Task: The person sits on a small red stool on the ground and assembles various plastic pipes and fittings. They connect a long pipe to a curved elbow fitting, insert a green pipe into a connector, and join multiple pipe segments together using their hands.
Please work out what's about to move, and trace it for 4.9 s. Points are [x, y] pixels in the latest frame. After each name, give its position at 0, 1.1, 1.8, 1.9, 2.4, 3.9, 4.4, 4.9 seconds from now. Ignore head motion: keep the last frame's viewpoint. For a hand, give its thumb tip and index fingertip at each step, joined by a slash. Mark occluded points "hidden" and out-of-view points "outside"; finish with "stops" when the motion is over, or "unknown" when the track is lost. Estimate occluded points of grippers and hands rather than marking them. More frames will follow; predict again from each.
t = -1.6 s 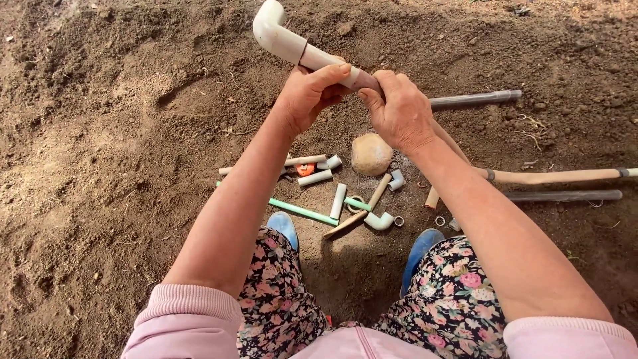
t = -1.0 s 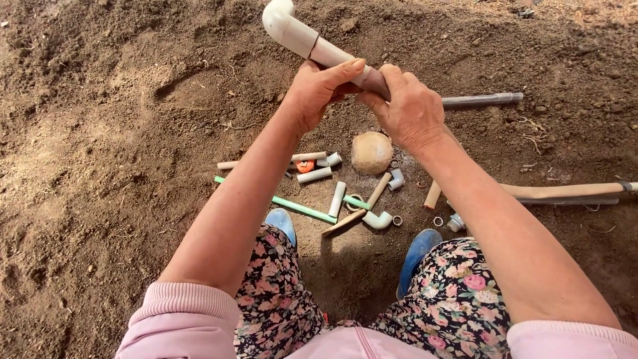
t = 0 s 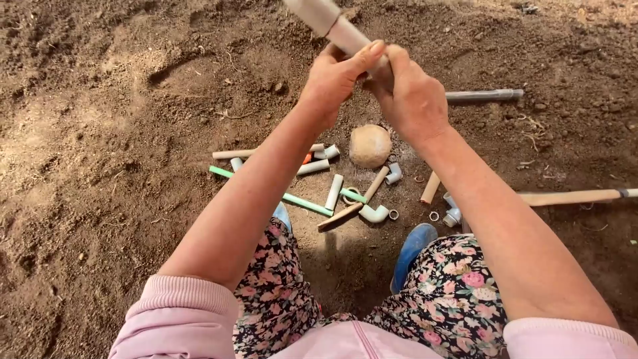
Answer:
white pipe with curved elbow fitting: [321, 15] [368, 24] [352, 31] [344, 23] [318, 8] [352, 46] [346, 48] [350, 53]
long tan pipe of taped segments: [558, 198] [541, 177] [527, 179] [527, 181] [523, 178] stops
left hand: [384, 50]/[377, 48] [395, 67]/[383, 67] [369, 69]/[364, 65] [363, 40]/[359, 50] [336, 13]/[326, 14] [354, 40]/[346, 37] [372, 60]/[369, 52] [369, 63]/[369, 58]
right hand: [368, 77]/[385, 59] [377, 86]/[391, 66] [374, 100]/[370, 82] [373, 101]/[367, 84] [365, 103]/[363, 86] [365, 93]/[377, 90] [370, 98]/[383, 87] [373, 98]/[391, 93]

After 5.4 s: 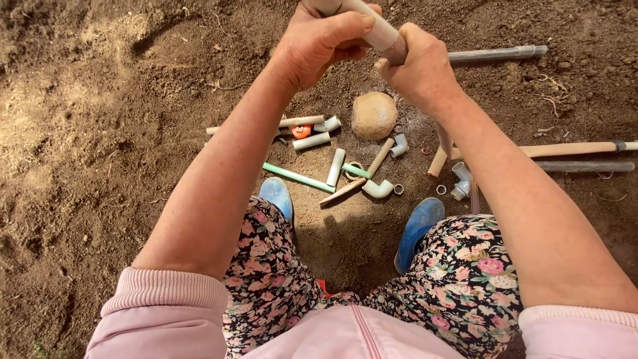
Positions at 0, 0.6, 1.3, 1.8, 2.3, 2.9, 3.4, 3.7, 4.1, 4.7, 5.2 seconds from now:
white pipe with curved elbow fitting: [337, 5] outside outside outside outside [330, 4] [333, 3] outside outside outside outside
long tan pipe of taped segments: [548, 151] [554, 144] [554, 145] [553, 146] [551, 146] [546, 152] [544, 154] [549, 147] [543, 146] [543, 150] [541, 139]
left hand: [369, 24]/[374, 16] [367, 24]/[369, 11] [362, 27]/[357, 2] [361, 33]/[355, 6] [368, 37]/[364, 9] [381, 47]/[373, 23] [389, 43]/[377, 21] [394, 22]/[374, 1] [395, 26]/[374, 4] [409, 26]/[387, 10] outside
right hand: [381, 66]/[393, 56] [379, 72]/[384, 60] [383, 70]/[387, 63] [383, 73]/[387, 65] [390, 63]/[392, 64] [396, 75]/[396, 70] [399, 65]/[402, 65] [399, 56]/[402, 49] [400, 61]/[403, 56] [395, 57]/[402, 41] [391, 41]/[398, 51]

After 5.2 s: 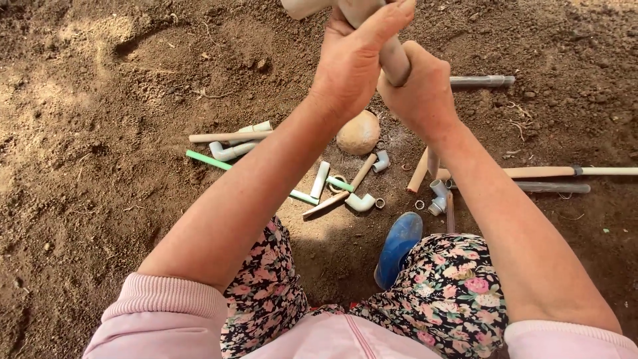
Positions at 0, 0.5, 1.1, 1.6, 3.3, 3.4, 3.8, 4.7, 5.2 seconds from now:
white pipe with curved elbow fitting: [359, 10] [375, 17] [345, 30] [250, 77] [234, 151] stops
long tan pipe of taped segments: [520, 173] [515, 173] [525, 177] [537, 183] [520, 173] [526, 158] [421, 142] [307, 127] [282, 121]
left hand: [411, 12]/outside [428, 26]/[417, 19] [398, 63]/[395, 52] [284, 87]/[273, 113] unknown
right hand: [393, 72]/[400, 82] [413, 86]/[417, 90] [388, 117]/[392, 100] [372, 150]/[371, 146] [505, 166]/[501, 173] [505, 159]/[506, 164] [402, 142]/[401, 144] [404, 150]/[403, 142] [373, 161]/[374, 160]

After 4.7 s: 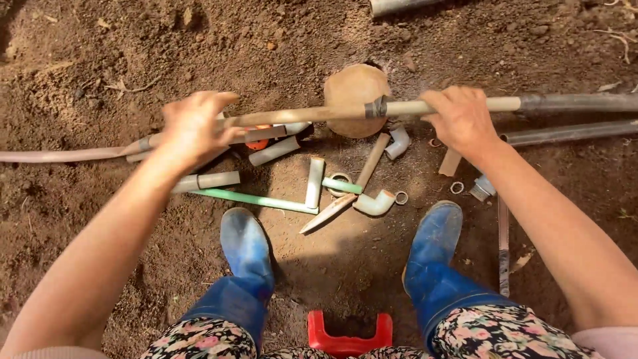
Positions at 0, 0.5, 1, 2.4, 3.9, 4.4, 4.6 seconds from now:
long tan pipe of taped segments: [264, 119] [211, 141] [204, 153] [218, 142] [233, 168] [229, 171] [225, 175]
left hand: [238, 131]/[235, 100] [306, 147]/[309, 139] [325, 145]/[318, 131] [324, 144]/[323, 121] [348, 149]/[337, 154] [350, 151]/[337, 158] [348, 156]/[336, 161]
right hand: [424, 114]/[421, 101] [374, 161]/[376, 158] [350, 147]/[353, 130] [345, 147]/[349, 152] [357, 159]/[356, 141] [354, 162]/[355, 144] [349, 170]/[349, 148]

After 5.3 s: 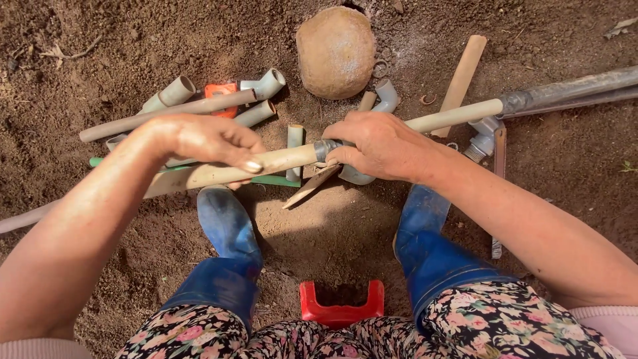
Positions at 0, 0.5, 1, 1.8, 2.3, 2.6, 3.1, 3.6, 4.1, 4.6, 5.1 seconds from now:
long tan pipe of taped segments: [214, 175] [253, 100] [201, 88] [212, 75] [212, 78] [213, 81] [226, 81] [216, 74] stops
dark grey straight pipe: [578, 102] [578, 102] [578, 102] [578, 102] [578, 102] [578, 102] [578, 102] [632, 93] [632, 21] [378, 83] [324, 87]
left hand: [262, 167]/[254, 177] [216, 130]/[227, 98] [141, 109]/[138, 100] [132, 95]/[128, 71] [322, 79]/[314, 52] [447, 202]/[453, 102] [456, 158]/[473, 134] [272, 113]/[265, 97] [286, 143]/[281, 128] [305, 173]/[305, 143] [285, 163]/[277, 129]
right hand: [329, 152]/[323, 136] [375, 64]/[376, 50] [369, 57]/[372, 37] [379, 69]/[386, 11] unknown

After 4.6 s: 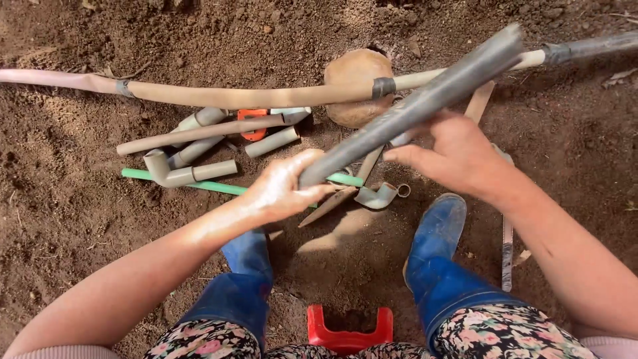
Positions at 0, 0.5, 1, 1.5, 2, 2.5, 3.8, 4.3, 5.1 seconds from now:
long tan pipe of taped segments: [254, 99] [254, 99] [254, 101] [271, 117] [314, 149] outside [626, 101] outside outside
dark grey straight pipe: [409, 112] [349, 115] [459, 140] [441, 194] stops
left hand: [330, 190]/[330, 163] [309, 181]/[303, 150] [243, 119]/[231, 77] [234, 125]/[228, 109] [166, 137]/[164, 125] [332, 116]/[341, 105] [269, 162]/[273, 134] [311, 196]/[317, 165] [338, 207]/[345, 167]
right hand: [398, 144]/[395, 130] [356, 148]/[357, 117] [468, 143]/[471, 124] [545, 56]/[529, 78] outside outside [598, 91]/[586, 106] outside outside

